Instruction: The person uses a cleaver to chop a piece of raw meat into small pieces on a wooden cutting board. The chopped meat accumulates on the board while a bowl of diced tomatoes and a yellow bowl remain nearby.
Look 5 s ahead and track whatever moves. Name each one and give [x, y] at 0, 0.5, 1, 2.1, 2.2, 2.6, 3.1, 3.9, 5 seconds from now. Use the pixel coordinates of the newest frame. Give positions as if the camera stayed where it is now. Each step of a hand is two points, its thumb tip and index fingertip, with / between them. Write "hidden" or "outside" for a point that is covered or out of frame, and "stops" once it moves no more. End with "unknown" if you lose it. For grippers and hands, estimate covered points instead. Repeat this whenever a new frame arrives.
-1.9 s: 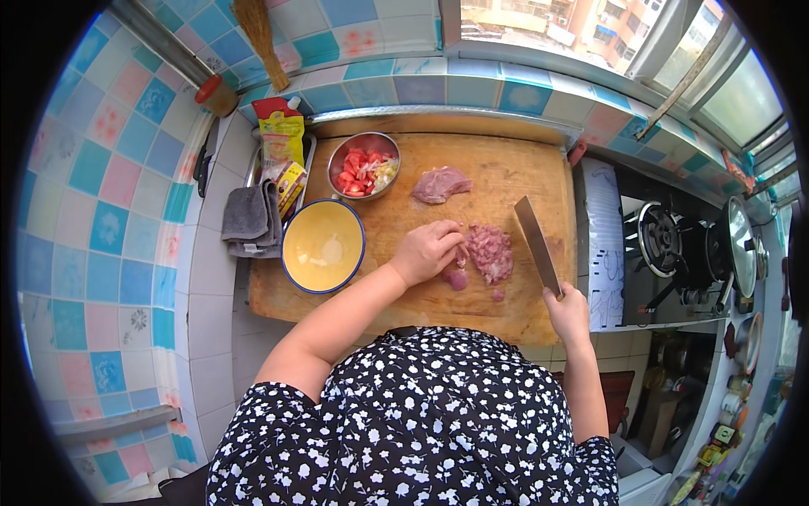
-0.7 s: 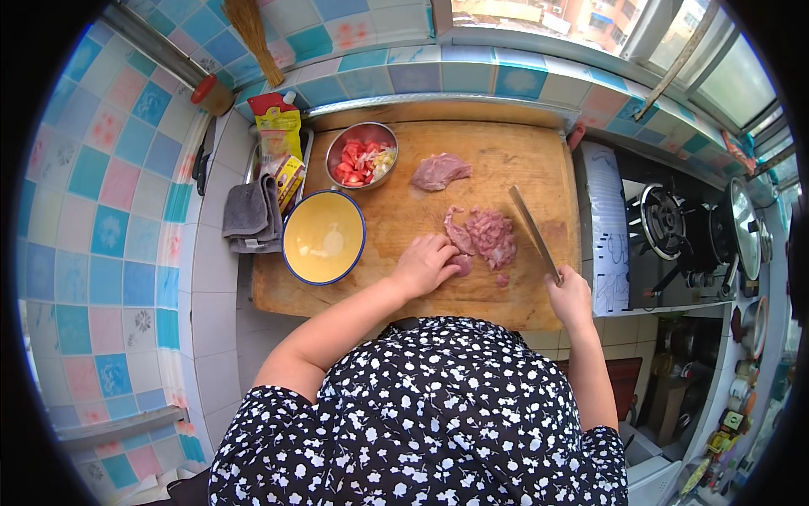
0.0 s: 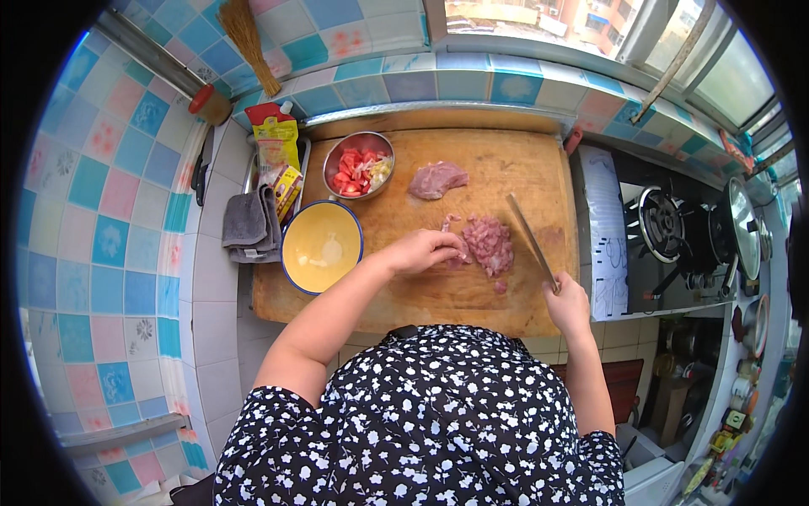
steel cleaver: [532, 240] [533, 241] [530, 241] [526, 234] [520, 236] [489, 244] [487, 246] [462, 248] [450, 228]
small round piece of raw meat: [456, 254] hidden hidden hidden [434, 234] [393, 214] stops
left hand: [455, 254]/[458, 250] [448, 258]/[462, 245] [458, 256]/[462, 246] [446, 242]/[446, 236] [435, 227]/[435, 225] [432, 245]/[434, 234] [450, 257]/[460, 245] [452, 266]/[459, 253] [455, 265]/[458, 254]
right hand: [545, 283]/[552, 282] [547, 283]/[552, 283] [546, 283]/[552, 285] [541, 282]/[546, 285] [536, 284]/[541, 287] [509, 291]/[512, 288] [505, 295]/[511, 293] [490, 287]/[499, 287] [479, 271]/[483, 264]

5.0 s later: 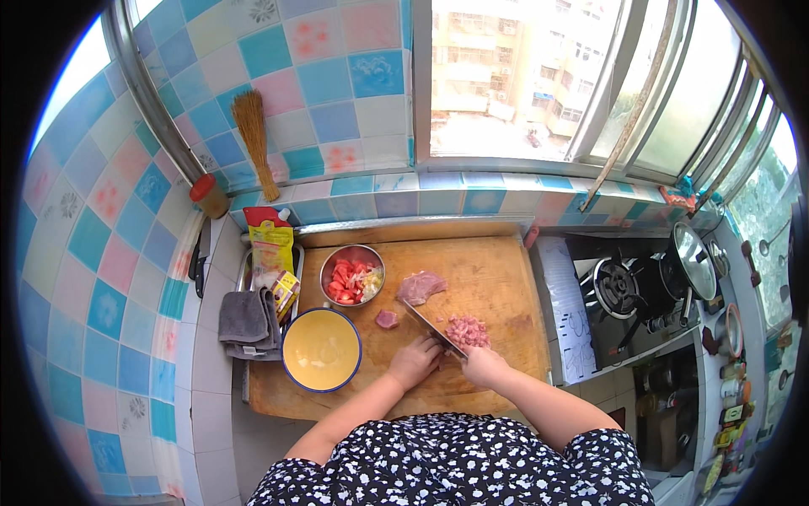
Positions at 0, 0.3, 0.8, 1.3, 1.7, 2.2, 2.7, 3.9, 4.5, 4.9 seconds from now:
steel cleaver: [434, 328] [426, 323] [436, 321] [448, 332] [449, 333] [444, 342] [441, 340] [450, 334] [446, 348] [444, 348]
right hand: [463, 361]/[465, 355] [458, 358]/[461, 354] [463, 359]/[467, 355] [475, 365]/[479, 362] [476, 366]/[483, 363] [471, 371]/[479, 370] [470, 370]/[475, 367] [474, 369]/[478, 366] [475, 378]/[481, 377] [472, 378]/[478, 374]

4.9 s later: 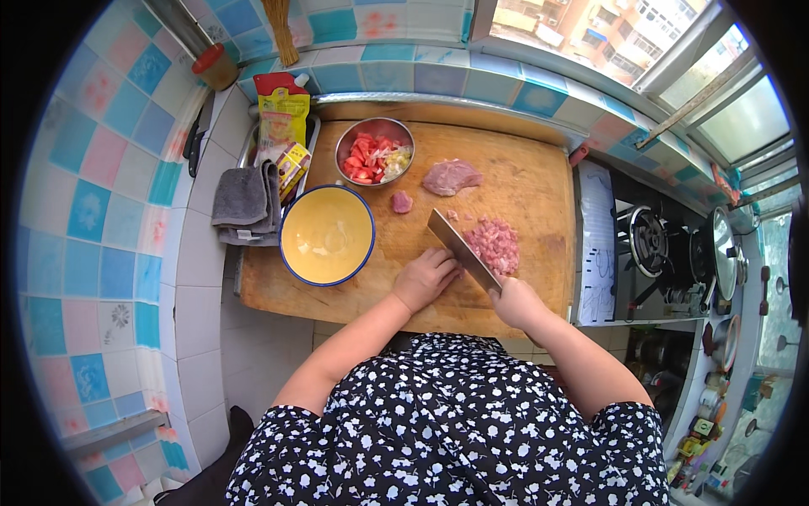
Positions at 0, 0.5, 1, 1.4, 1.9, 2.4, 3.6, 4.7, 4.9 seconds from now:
steel cleaver: [464, 250] [454, 241] [447, 234] [473, 249] [466, 260] [434, 225] [510, 255] [499, 253] [497, 254]
bunch of raw meat strips: hidden hidden hidden [456, 265] hidden hidden [469, 249] stops
left hand: [457, 273]/[456, 266] [455, 269]/[454, 262] [452, 272]/[455, 265] [447, 268]/[447, 259] [443, 274]/[449, 266] [444, 273]/[449, 267] [458, 258]/[466, 246] [471, 261]/[459, 248] [466, 268]/[458, 245]
right hand: [489, 291]/[495, 287] [484, 281]/[487, 277] [475, 278]/[483, 272] [497, 295]/[500, 294] [491, 300]/[497, 301] [462, 271]/[464, 265] [522, 307]/[519, 311] [510, 305]/[510, 305] [511, 304]/[514, 303]

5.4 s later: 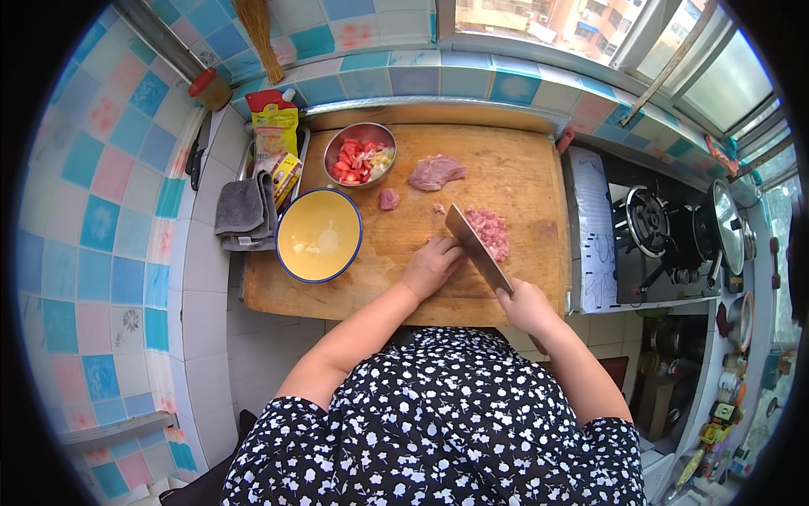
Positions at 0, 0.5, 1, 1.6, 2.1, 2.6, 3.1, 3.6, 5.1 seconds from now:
steel cleaver: [478, 248] [468, 239] [478, 255] [479, 241] [471, 250] [442, 219] [445, 222] [468, 223] [448, 232]
left hand: [461, 260]/[461, 253] [463, 263]/[462, 256] [461, 262]/[462, 256] [457, 262]/[455, 254] [454, 263]/[452, 257] [453, 263]/[452, 256] [455, 271]/[457, 264] [448, 248]/[446, 243] [442, 254]/[442, 249]
right hand: [499, 291]/[504, 291] [491, 280]/[495, 280] [498, 292]/[503, 290] [497, 285]/[501, 287] [495, 291]/[501, 288] [468, 264]/[471, 261] [471, 266]/[475, 265] [488, 271]/[491, 274] [476, 272]/[481, 271]

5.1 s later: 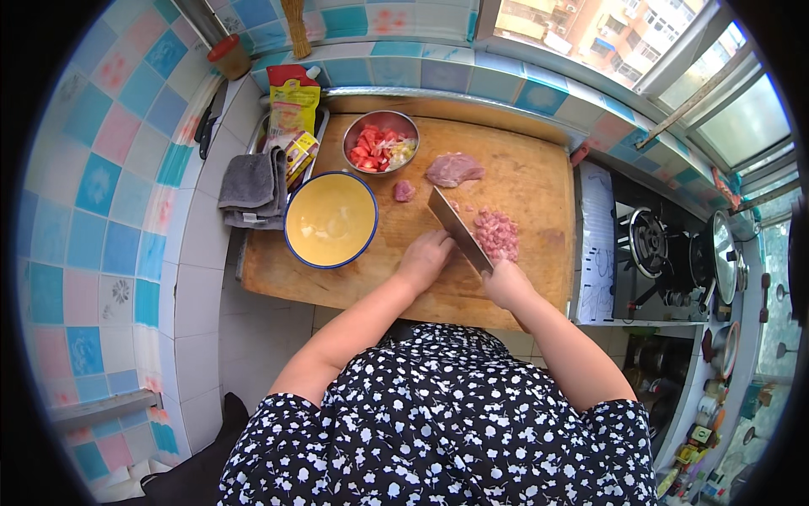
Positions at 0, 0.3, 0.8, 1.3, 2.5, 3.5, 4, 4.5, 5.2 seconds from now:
steel cleaver: [459, 230] [459, 224] [466, 232] [465, 244] [469, 223] [450, 216] [464, 253] [495, 249] [495, 248]
small round piece of raw meat: [403, 191] [403, 191] [403, 191] [403, 191] [403, 191] [403, 191] [406, 189] [408, 186] [457, 249]
left hand: [451, 251]/[451, 246] [451, 252]/[452, 243] [443, 251]/[437, 241] [444, 251]/[443, 242] [447, 246]/[446, 240] [447, 253]/[447, 247] [406, 203]/[409, 192] [409, 193]/[410, 182] [449, 248]/[456, 240]
right hand: [483, 273]/[486, 272] [481, 271]/[486, 272] [490, 276]/[495, 276] [492, 283]/[498, 284] [494, 270]/[497, 269] [473, 261]/[478, 263] [485, 297]/[488, 302] [509, 293]/[509, 297] [508, 293]/[508, 296]

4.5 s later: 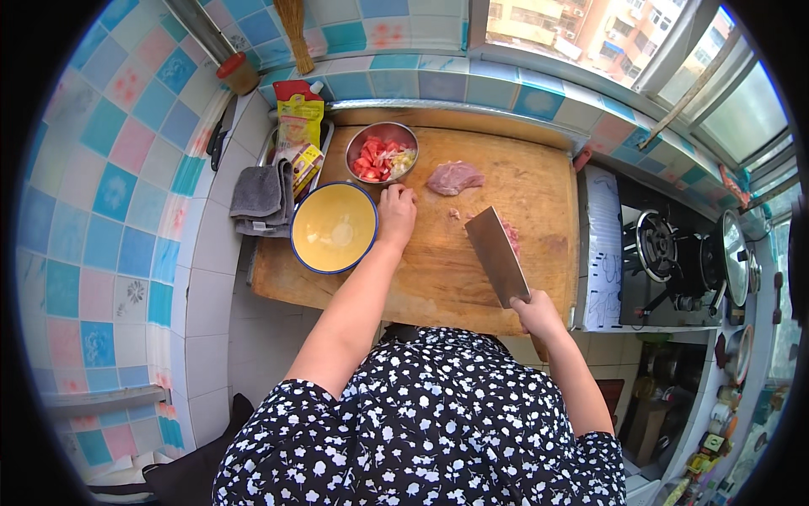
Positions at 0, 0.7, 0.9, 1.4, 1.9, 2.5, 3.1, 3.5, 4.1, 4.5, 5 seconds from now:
steel cleaver: [497, 256] [496, 255] [489, 256] [469, 251] [428, 212] [478, 243] [463, 252] [448, 235] [479, 255] [473, 260] [442, 225]
small round piece of raw meat: [411, 195] [458, 256] [457, 255] [460, 259] [459, 261] [459, 264] [459, 267] [461, 268] [456, 262] [456, 266] [459, 270]
left hand: [412, 202]/[413, 192] [451, 255]/[457, 247] [448, 256]/[453, 247] [457, 265]/[461, 257] [459, 274]/[465, 266] [452, 272]/[456, 264] stops
right hand: [511, 299]/[511, 304] [509, 299]/[511, 303] [509, 297]/[513, 299] [500, 286]/[505, 285] [468, 257]/[469, 255] [505, 287]/[510, 288] [491, 289]/[497, 287] [477, 274]/[484, 273] [506, 298]/[511, 296] [498, 300]/[506, 292] [466, 269]/[471, 269]

